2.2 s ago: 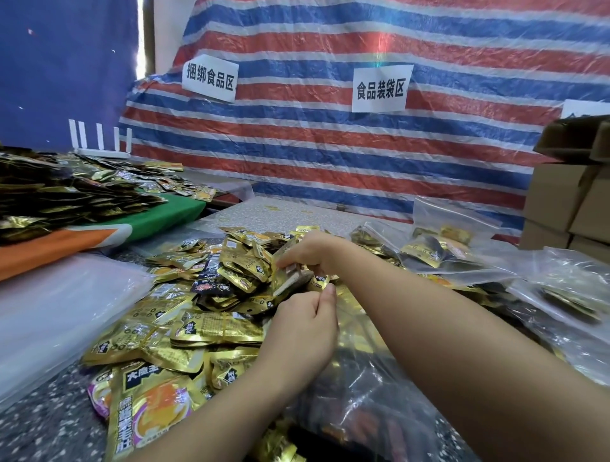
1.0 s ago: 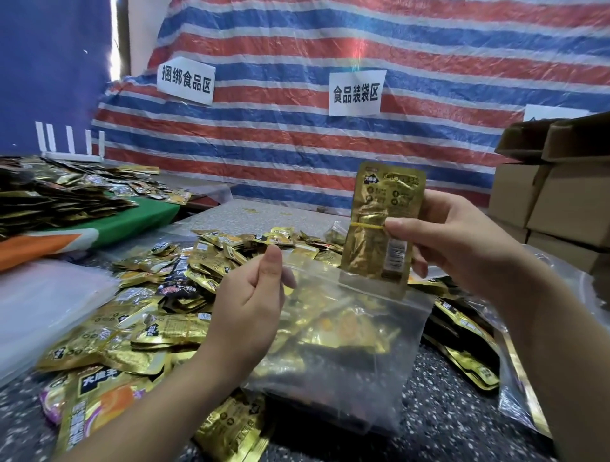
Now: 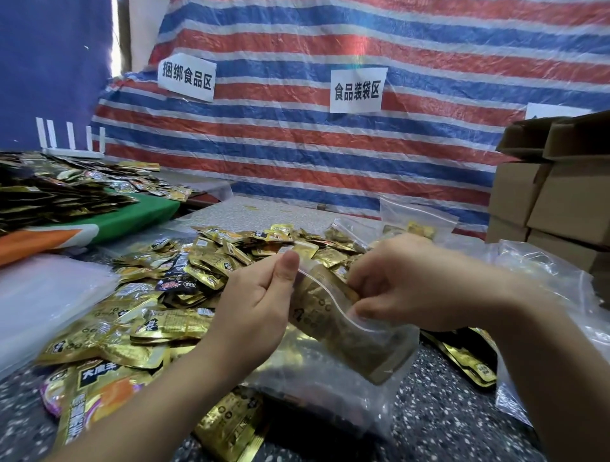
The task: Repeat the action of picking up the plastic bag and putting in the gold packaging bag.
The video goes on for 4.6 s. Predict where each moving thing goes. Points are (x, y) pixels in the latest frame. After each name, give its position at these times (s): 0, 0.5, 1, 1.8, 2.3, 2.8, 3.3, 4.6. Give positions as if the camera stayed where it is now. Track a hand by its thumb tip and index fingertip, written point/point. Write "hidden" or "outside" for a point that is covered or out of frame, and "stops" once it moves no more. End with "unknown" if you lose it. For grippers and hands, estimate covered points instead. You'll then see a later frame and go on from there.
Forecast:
clear zip bag with black snack packet: (334, 352) (331, 328) (339, 282) (357, 282) (355, 286) (358, 286) (359, 287) (346, 264)
gold snack packet bundle with yellow band: (348, 324) (327, 351) (326, 328) (334, 325) (335, 325) (334, 328) (335, 329) (321, 319)
left hand: (292, 248)/(305, 287) (273, 233)/(299, 271) (304, 162)/(328, 204) (380, 168)/(372, 188) (384, 173)/(382, 188) (384, 176)/(383, 192) (383, 173)/(380, 194) (341, 136)/(345, 164)
right hand: (345, 310)/(358, 310) (336, 247)/(373, 278) (375, 193)/(393, 208) (382, 187)/(384, 200) (377, 187)/(383, 195) (378, 186)/(388, 201) (381, 185)/(385, 198) (396, 183)/(404, 206)

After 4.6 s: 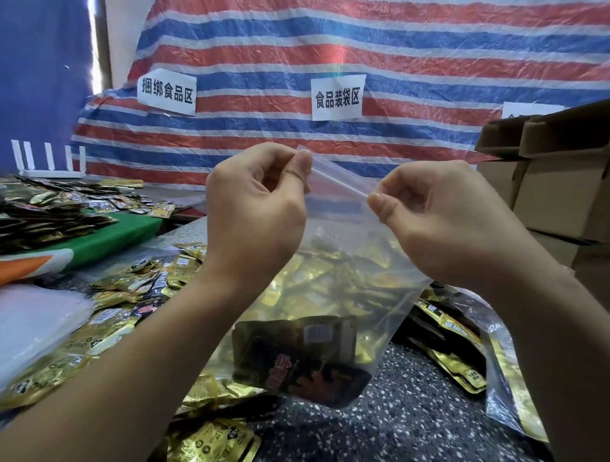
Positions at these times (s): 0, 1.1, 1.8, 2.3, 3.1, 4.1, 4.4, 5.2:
clear zip bag with black snack packet: (319, 281) (300, 260) (324, 300) (312, 325) (475, 264) (479, 245) stops
gold snack packet bundle with yellow band: (295, 341) (272, 317) (301, 339) (293, 348) hidden hidden hidden hidden
left hand: (304, 150)/(311, 178) (251, 135)/(265, 155) (306, 172)/(323, 177) (322, 203)/(331, 202) (314, 189)/(324, 193) (264, 210)/(261, 226) (231, 217)/(203, 263) (68, 309)/(63, 314)
right hand: (365, 194)/(375, 217) (384, 206)/(394, 223) (328, 222)/(377, 251) (319, 289)/(310, 303) (429, 249)/(413, 260) (344, 223)/(341, 245) (329, 216)/(333, 256) (326, 211)/(331, 272)

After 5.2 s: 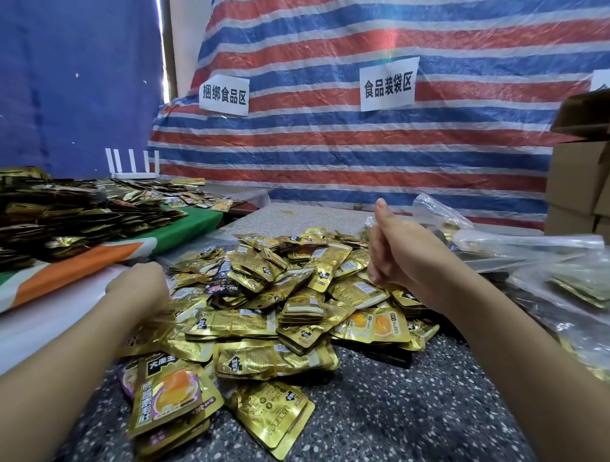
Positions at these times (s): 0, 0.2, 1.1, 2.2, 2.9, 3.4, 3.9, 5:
clear zip bag: (57, 319) (62, 314) (268, 241) (396, 301) (403, 312) (376, 297) (413, 319) (335, 368)
left hand: (157, 285)/(153, 289) (147, 283)/(149, 284) (268, 190)/(271, 200) (356, 273)/(346, 281) (359, 291)/(348, 299) (309, 252)/(315, 274) (401, 312)/(389, 285) (329, 253)/(293, 291)
right hand: (375, 201)/(380, 258) (374, 203)/(375, 260) (369, 208)/(354, 252) (351, 268)/(349, 279) (348, 279)/(350, 294) (387, 258)/(389, 270) (376, 258)/(378, 271) (372, 287)/(365, 274)

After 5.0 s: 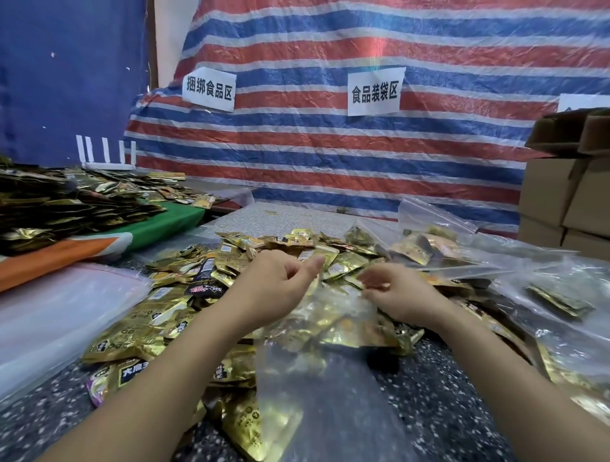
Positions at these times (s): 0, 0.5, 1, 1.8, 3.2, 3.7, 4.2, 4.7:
clear zip bag: (329, 376) (289, 387) (312, 373) (321, 372) (336, 355) (327, 334) (333, 322) (329, 333)
gold snack packet with orange picture: hidden (333, 322) (331, 312) (358, 259) (366, 273) (336, 334) (339, 350) (333, 353)
left hand: (323, 255)/(283, 293) (306, 296)/(275, 313) (300, 290)/(270, 308) (306, 278)/(297, 297) (316, 245)/(327, 256) (300, 217)/(315, 227) (310, 222)/(325, 242) (312, 249)/(321, 259)
right hand: (361, 290)/(354, 278) (327, 341)/(309, 302) (321, 316)/(322, 317) (370, 264)/(373, 265) (365, 267)/(362, 269) (354, 263)/(358, 271) (370, 243)/(373, 250) (385, 238)/(375, 261)

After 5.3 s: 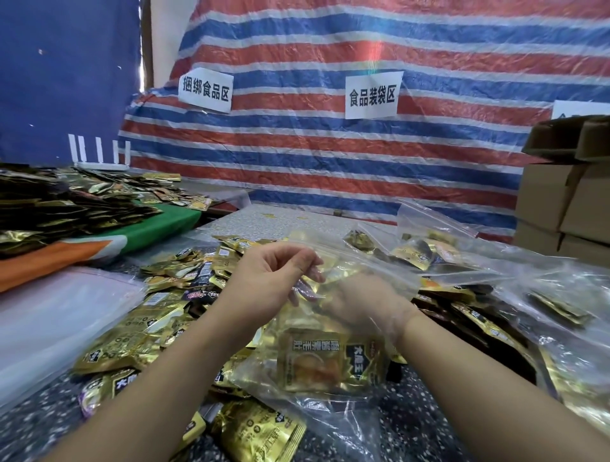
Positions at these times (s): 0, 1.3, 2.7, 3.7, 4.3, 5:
clear zip bag: (324, 338) (333, 341) (332, 347) (329, 350) (378, 282) (418, 290)
gold snack packet with orange picture: (329, 362) (334, 366) (331, 365) (329, 379) (359, 368) hidden
gold snack packet with barcode: hidden (395, 247) (375, 260) (343, 330) (368, 327) (409, 332)
left hand: (308, 251)/(322, 263) (310, 250)/(324, 265) (315, 246)/(328, 266) (315, 234)/(332, 259) (368, 151)/(385, 182) (414, 166)/(428, 190)
right hand: (317, 304)/(319, 298) (403, 255)/(385, 255) (386, 263)/(365, 240) (362, 277)/(362, 282) (422, 204)/(436, 207) (438, 184)/(442, 210)

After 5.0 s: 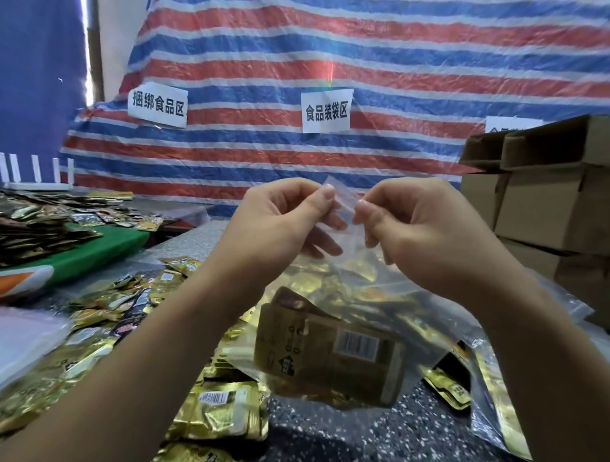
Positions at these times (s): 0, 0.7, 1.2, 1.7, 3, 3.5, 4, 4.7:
clear zip bag: (338, 310) (358, 329) (359, 339) (365, 343) (346, 329) (303, 299) (292, 295) (284, 289)
gold snack packet with barcode: (329, 354) (328, 373) (326, 386) (336, 385) (316, 378) (281, 345) (270, 335) (269, 333)
left hand: (328, 187)/(342, 210) (341, 191)/(348, 216) (344, 193)/(349, 220) (348, 203)/(348, 230) (338, 192)/(343, 223) (269, 169)/(278, 205) (251, 170)/(262, 201) (244, 157)/(257, 191)
right hand: (353, 203)/(356, 229) (343, 202)/(347, 229) (344, 201)/(350, 230) (348, 210)/(356, 241) (343, 214)/(354, 238) (350, 228)/(361, 251) (350, 234)/(372, 259) (362, 229)/(368, 250)

